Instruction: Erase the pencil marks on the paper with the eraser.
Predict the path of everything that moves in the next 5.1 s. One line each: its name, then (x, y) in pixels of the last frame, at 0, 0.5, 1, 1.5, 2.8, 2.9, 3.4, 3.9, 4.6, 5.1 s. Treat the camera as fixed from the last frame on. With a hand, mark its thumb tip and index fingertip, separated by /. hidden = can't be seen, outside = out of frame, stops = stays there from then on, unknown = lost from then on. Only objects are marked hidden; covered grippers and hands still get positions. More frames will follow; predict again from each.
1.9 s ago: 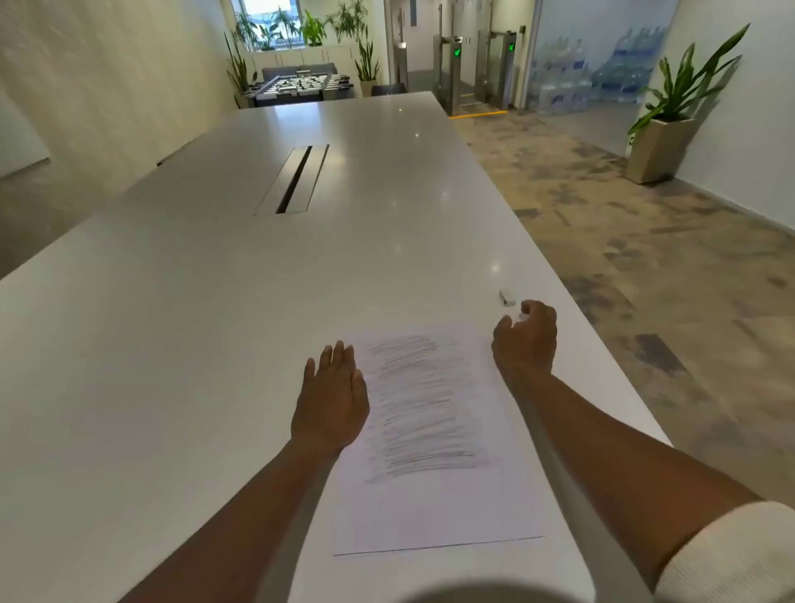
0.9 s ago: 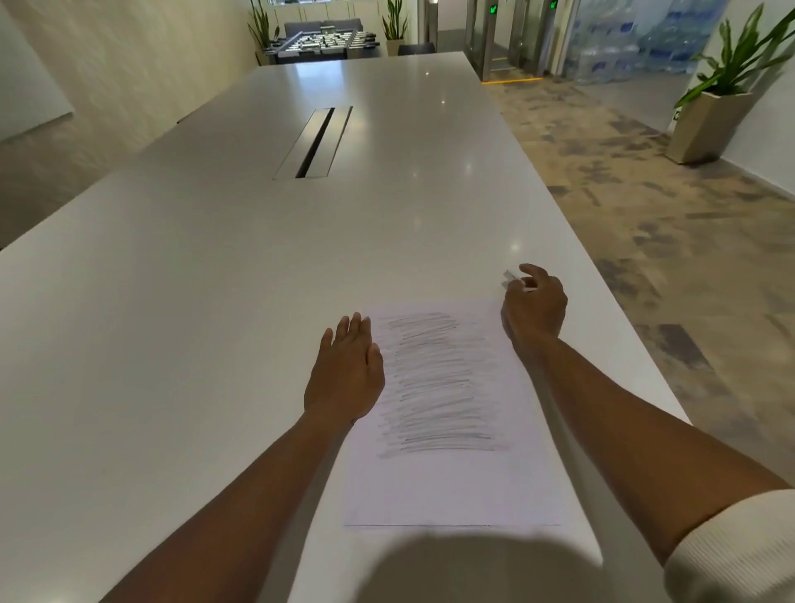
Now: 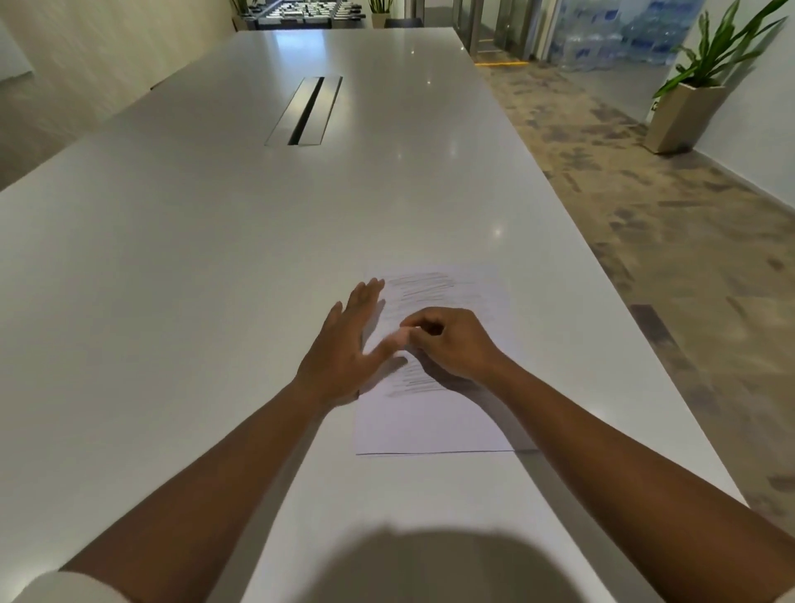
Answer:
small white eraser: (406, 331) (392, 358) (386, 372) (387, 370) (386, 399) (384, 385) (381, 382) (395, 333) (398, 328) (392, 332)
left hand: (405, 331)/(381, 280) (417, 419)/(388, 318) (419, 420)/(387, 318) (419, 421)/(384, 316) (419, 423)/(382, 316) (419, 422)/(382, 315) (419, 421)/(379, 313) (422, 419)/(382, 311) (403, 368)/(376, 285) (409, 375)/(381, 285)
right hand: (404, 328)/(400, 330) (388, 360)/(395, 360) (387, 371)/(394, 377) (388, 367)/(391, 373) (388, 398)/(391, 402) (386, 382)/(391, 386) (383, 381)/(387, 384) (390, 335)/(397, 334) stops

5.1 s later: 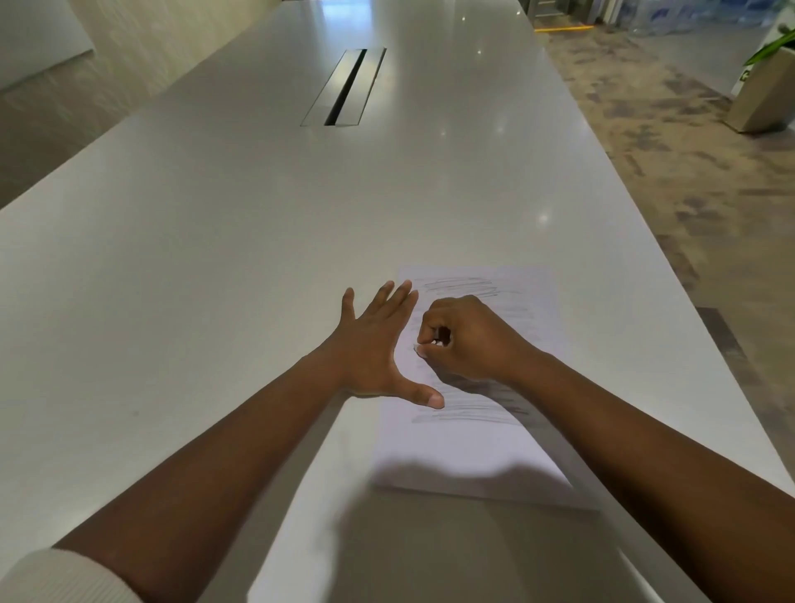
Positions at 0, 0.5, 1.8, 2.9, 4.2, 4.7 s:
small white eraser: (424, 347) (426, 322) (419, 377) (412, 351) (417, 321) (418, 329)
right hand: (418, 345)/(427, 350) (427, 321)/(429, 325) (424, 379)/(429, 384) (419, 349)/(427, 356) (418, 318)/(424, 323) (422, 326)/(426, 332)

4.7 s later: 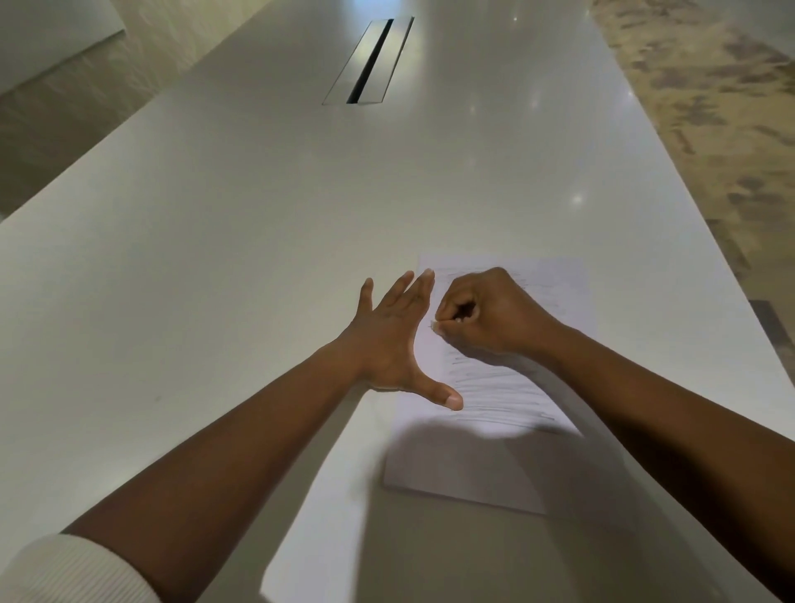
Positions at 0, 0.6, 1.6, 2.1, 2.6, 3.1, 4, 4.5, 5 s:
small white eraser: (437, 324) (460, 281) (445, 267) (440, 263) (434, 265) (443, 275) (447, 267) (449, 264) (439, 275)
left hand: (460, 401)/(433, 275) (468, 348)/(431, 264) (470, 339)/(432, 251) stops
right hand: (442, 321)/(445, 329) (466, 281)/(468, 289) (447, 262)/(450, 269) (441, 261)/(444, 265) (437, 265)/(442, 275) (447, 275)/(450, 281) (451, 265)/(456, 273) (454, 263)/(461, 272) (441, 276)/(448, 280)

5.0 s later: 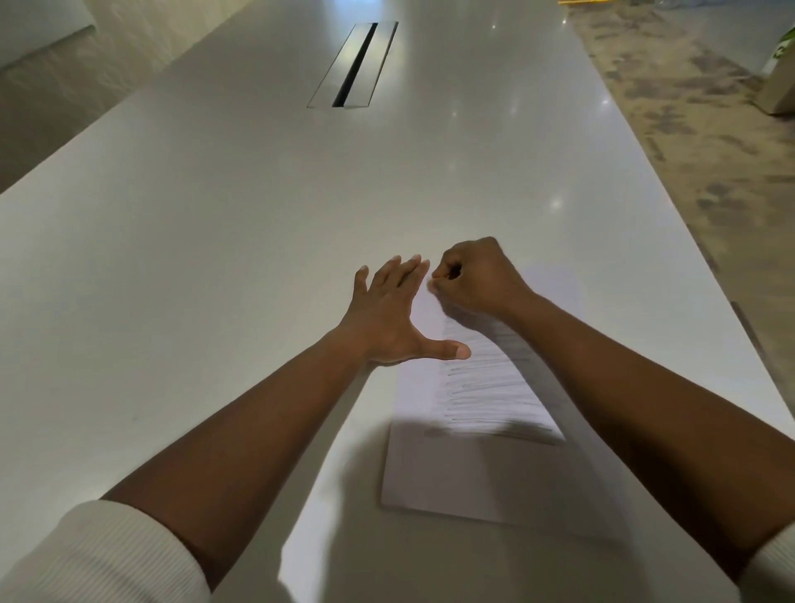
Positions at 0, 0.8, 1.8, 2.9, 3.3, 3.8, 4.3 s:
small white eraser: (432, 283) (444, 290) (468, 266) (456, 289) (457, 290) (443, 327) (462, 291)
left hand: (467, 349)/(426, 259) (465, 350)/(427, 259) (466, 347)/(414, 258) (464, 351)/(427, 259) (475, 363)/(452, 265) (474, 367)/(451, 265) (475, 368)/(445, 262)
right hand: (435, 285)/(442, 288) (446, 290)/(452, 298) (465, 265)/(473, 269) (456, 285)/(459, 289) (456, 285)/(461, 293) (446, 327)/(451, 334) (463, 290)/(466, 299)

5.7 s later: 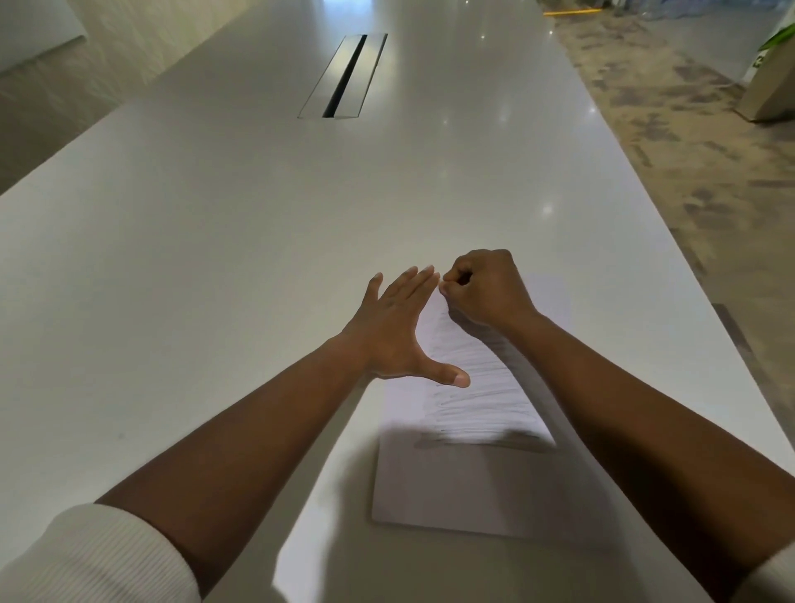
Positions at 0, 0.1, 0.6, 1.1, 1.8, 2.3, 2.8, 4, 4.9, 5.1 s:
small white eraser: (443, 283) (435, 291) (436, 306) (446, 291) (425, 315) (428, 334) (431, 347) (442, 341) (457, 314) (447, 349)
right hand: (443, 282)/(446, 287) (437, 295)/(442, 302) (439, 303)/(443, 307) (448, 288)/(451, 294) (432, 314)/(434, 320) (432, 335)/(438, 341) (436, 346)/(440, 354) (445, 337)/(453, 343) (461, 315)/(466, 321) (451, 351)/(456, 355)

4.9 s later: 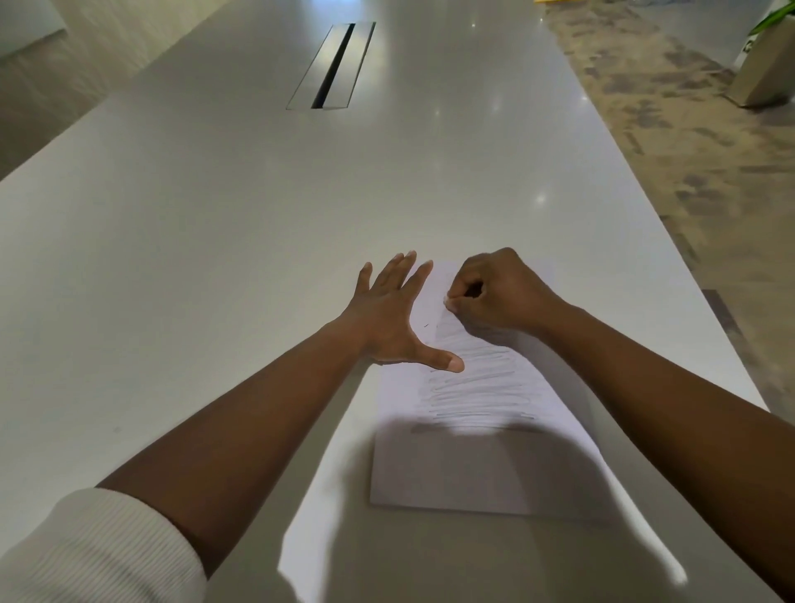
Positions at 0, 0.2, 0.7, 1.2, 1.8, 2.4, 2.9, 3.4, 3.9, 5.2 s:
small white eraser: (448, 301) (439, 336) (441, 299) (461, 277) (460, 276) (460, 270) (450, 271) (445, 275) (442, 296) (428, 310)
left hand: (459, 364)/(427, 259) (460, 366)/(428, 259) (460, 364)/(428, 259) (461, 358)/(428, 258) (478, 336)/(437, 254) stops
right hand: (453, 302)/(458, 308) (444, 337)/(449, 341) (446, 298)/(449, 302) (465, 274)/(468, 282) (466, 273)/(469, 282) (464, 267)/(465, 276) (454, 264)/(455, 274) (450, 273)/(453, 282) (449, 294)/(453, 302) (441, 310)/(447, 318)

